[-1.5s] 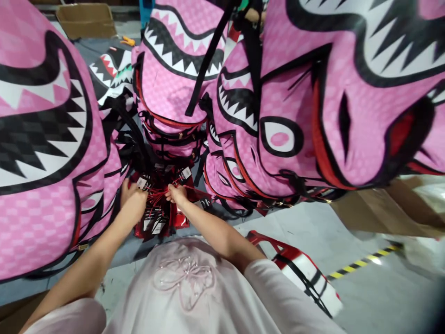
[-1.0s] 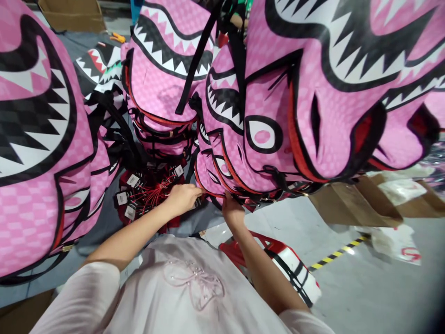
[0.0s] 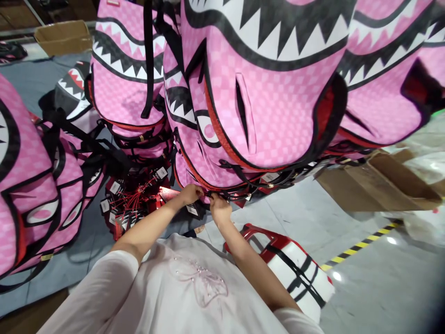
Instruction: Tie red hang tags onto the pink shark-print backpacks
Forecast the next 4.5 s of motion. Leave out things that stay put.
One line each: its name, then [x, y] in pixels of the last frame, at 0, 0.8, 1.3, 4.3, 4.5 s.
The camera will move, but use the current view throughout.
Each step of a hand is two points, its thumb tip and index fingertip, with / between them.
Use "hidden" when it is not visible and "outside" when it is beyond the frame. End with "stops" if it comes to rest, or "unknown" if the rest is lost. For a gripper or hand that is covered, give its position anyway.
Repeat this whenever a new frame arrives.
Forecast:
left hand: [200, 194]/[205, 196] [196, 194]/[198, 191] [205, 202]/[211, 202] [202, 205]/[203, 204] [201, 205]/[202, 205]

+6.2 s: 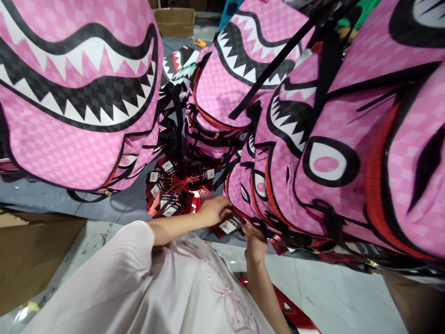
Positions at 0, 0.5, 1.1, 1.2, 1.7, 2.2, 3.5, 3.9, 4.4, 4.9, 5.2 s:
red and black hang tag: hidden hidden hidden hidden hidden [219, 216] [255, 227] [256, 229] [257, 232] hidden hidden
left hand: [226, 209]/[228, 207] [177, 186]/[177, 186] [173, 189]/[171, 191] [177, 186]/[177, 189] [236, 203]/[240, 204] [257, 222]/[264, 218] [260, 223]/[262, 225] [258, 221]/[261, 224] [272, 229]/[273, 221] [269, 228]/[271, 230] [257, 224]/[258, 224]
right hand: [249, 224]/[248, 227] [196, 196]/[196, 199] [191, 178]/[189, 182] [196, 184]/[195, 184] [269, 228]/[274, 219] [278, 233]/[271, 232] [279, 227]/[274, 229] [270, 222]/[267, 224] [268, 226]/[265, 225] [272, 228]/[268, 227] [268, 225]/[265, 225]

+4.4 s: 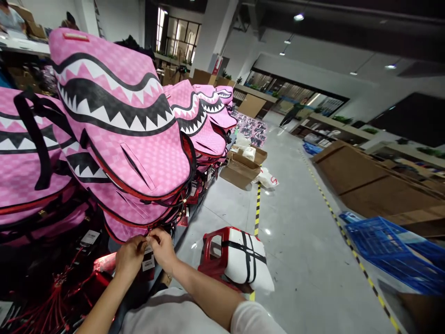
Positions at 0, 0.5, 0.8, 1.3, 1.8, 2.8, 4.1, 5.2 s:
left hand: [150, 237]/[148, 230] [152, 235]/[156, 234] [144, 243]/[147, 241] [146, 243]/[148, 243] [146, 242]/[147, 242] [146, 244]/[146, 243] [57, 310]/[50, 314] [26, 324]/[28, 326]
right hand: [148, 237]/[146, 240] [149, 237]/[148, 238] [147, 237]/[148, 237] [147, 238]/[150, 236] [148, 237]/[151, 234] [146, 238]/[151, 235] [123, 264]/[125, 260] [92, 294]/[92, 299]

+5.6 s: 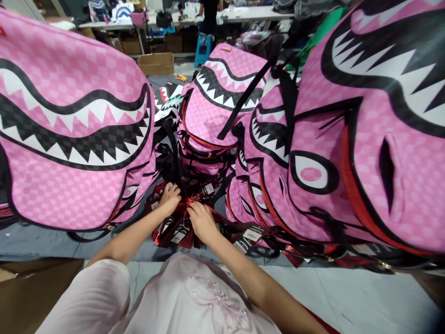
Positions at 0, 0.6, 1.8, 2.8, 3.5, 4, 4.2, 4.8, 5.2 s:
red and black hang tag: hidden hidden [226, 235] [275, 230] [270, 241] hidden hidden hidden hidden
left hand: [179, 200]/[180, 203] [176, 199]/[177, 203] [278, 203]/[283, 205] [289, 206]/[291, 206] [315, 230]/[307, 231] [315, 230]/[307, 231] [312, 230]/[306, 232] [305, 232]/[307, 233] [304, 226]/[303, 227]
right hand: [191, 216]/[185, 210] [195, 209]/[197, 197] [325, 231]/[328, 224] [335, 251]/[326, 246] [328, 228]/[320, 233] [321, 230]/[315, 232] [318, 230]/[313, 233] [317, 229]/[311, 233] [317, 226]/[312, 229]

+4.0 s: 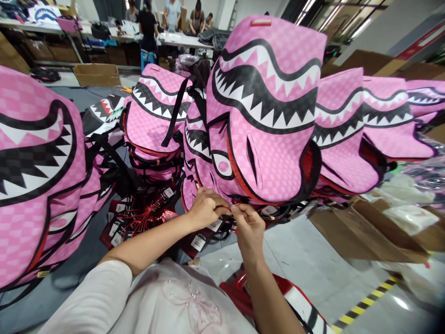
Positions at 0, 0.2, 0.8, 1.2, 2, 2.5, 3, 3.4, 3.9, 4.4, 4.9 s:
red and black hang tag: hidden hidden hidden hidden hidden [225, 234] [205, 184] hidden hidden hidden hidden
left hand: [231, 208]/[229, 210] [230, 208]/[228, 211] [227, 211]/[228, 211] [225, 207]/[225, 208] [229, 203]/[226, 202] [227, 205]/[225, 206] [225, 197]/[227, 196] [230, 204]/[232, 205] [227, 208]/[233, 209] [230, 209]/[230, 211] [230, 209]/[227, 209]

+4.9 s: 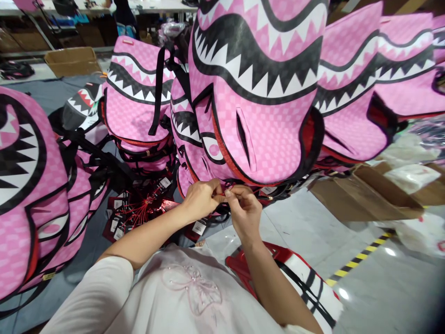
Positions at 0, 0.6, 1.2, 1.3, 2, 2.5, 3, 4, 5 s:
red and black hang tag: hidden hidden [227, 217] [226, 217] [224, 218] [222, 221] [219, 223] hidden hidden
left hand: [224, 195]/[221, 196] [225, 199]/[228, 197] [224, 197]/[228, 196] [223, 195]/[224, 194] [224, 196]/[228, 194] [225, 195]/[228, 193] [223, 195]/[227, 192] [134, 218]/[136, 217] [130, 217]/[133, 218]
right hand: [228, 192]/[228, 194] [229, 194]/[230, 194] [227, 194]/[232, 195] [228, 194]/[231, 195] [227, 194]/[231, 195] [228, 194]/[233, 193] [226, 194]/[232, 193] [199, 217]/[202, 204] [150, 219]/[152, 222]

